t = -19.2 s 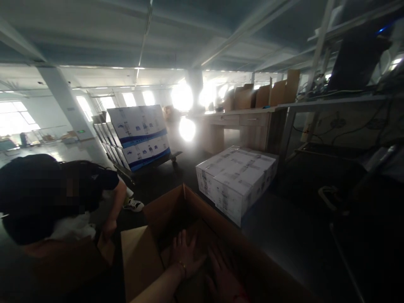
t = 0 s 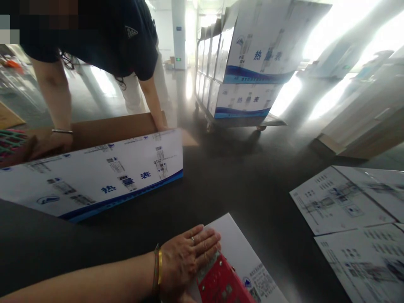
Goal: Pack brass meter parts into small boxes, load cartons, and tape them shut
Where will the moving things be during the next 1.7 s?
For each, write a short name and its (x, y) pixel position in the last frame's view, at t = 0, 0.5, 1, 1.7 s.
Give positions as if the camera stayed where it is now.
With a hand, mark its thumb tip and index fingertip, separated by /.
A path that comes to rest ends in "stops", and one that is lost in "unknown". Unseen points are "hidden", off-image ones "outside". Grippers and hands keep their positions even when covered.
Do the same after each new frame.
left hand: outside/(223, 247) outside/(221, 250) outside/(219, 251) outside

